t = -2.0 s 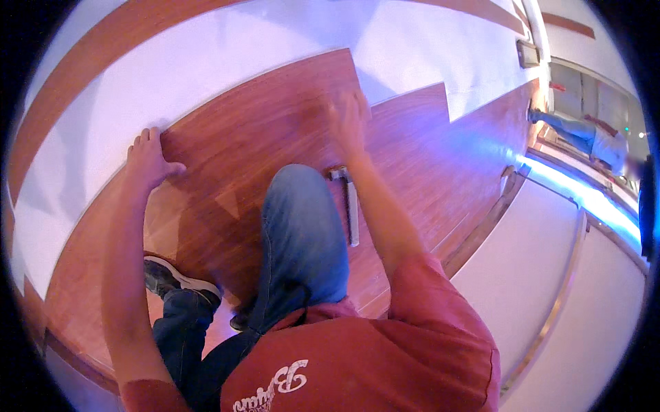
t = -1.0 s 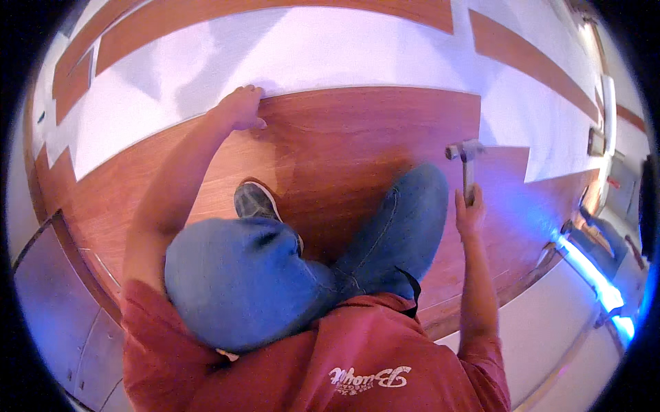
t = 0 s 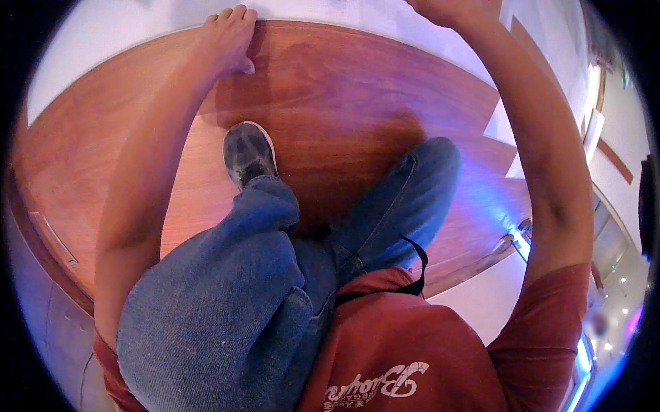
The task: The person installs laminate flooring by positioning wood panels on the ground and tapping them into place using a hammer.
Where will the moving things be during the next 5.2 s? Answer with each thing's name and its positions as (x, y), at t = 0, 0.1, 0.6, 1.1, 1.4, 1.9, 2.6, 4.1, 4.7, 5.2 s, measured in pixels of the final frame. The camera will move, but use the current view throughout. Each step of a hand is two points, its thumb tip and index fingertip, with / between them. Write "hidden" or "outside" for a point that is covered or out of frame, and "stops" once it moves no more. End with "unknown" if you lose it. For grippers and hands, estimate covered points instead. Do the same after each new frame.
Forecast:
claw hammer with wooden handle: (385, 22) (365, 3) (365, 2) (372, 5) outside (106, 16) (95, 33) outside (354, 128) (372, 129)
reddish-brown laminate plank: (382, 70) (381, 69) (374, 69) (358, 73) (316, 52) (317, 59) (321, 52) (292, 61) (352, 60) (362, 61)
left hand: (243, 65)/(249, 19) (243, 66)/(249, 20) (248, 70)/(246, 37) (270, 32)/(269, 19) (210, 51)/(209, 21) (213, 25)/(214, 20) (219, 24)/(219, 18) (207, 46)/(207, 49) (171, 44)/(169, 36) (157, 46)/(156, 30)
right hand: outside (402, 8)/(401, 0) (396, 17)/(396, 6) (398, 29)/(401, 8) outside (139, 3)/outside (123, 19)/(120, 6) outside (376, 138)/(362, 122) (447, 83)/(458, 66)

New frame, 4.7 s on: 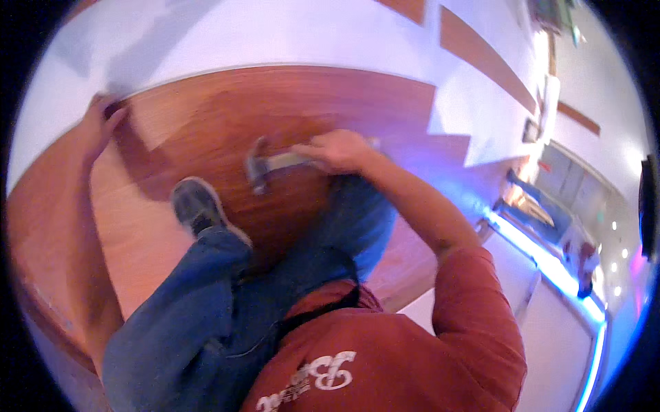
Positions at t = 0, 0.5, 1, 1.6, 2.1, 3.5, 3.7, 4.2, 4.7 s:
reddish-brown laminate plank: (280, 95) (300, 91) (327, 88) (324, 87) (322, 88) (284, 75) (244, 82) stops
left hand: (120, 109)/(117, 101) (109, 111)/(106, 94) (202, 103)/(208, 63) (196, 106)/(202, 67) (192, 96)/(187, 72) (103, 225)/(89, 223) (65, 226)/(60, 230) (49, 217)/(43, 218) (46, 215)/(40, 213)
right hand: (316, 164)/(300, 151) (380, 93)/(388, 74) (411, 104)/(416, 76) (405, 104)/(412, 75) (385, 81)/(391, 79) (353, 64)/(356, 62) (219, 50)/(220, 43) (42, 147)/(42, 138) (36, 146)/(42, 138)

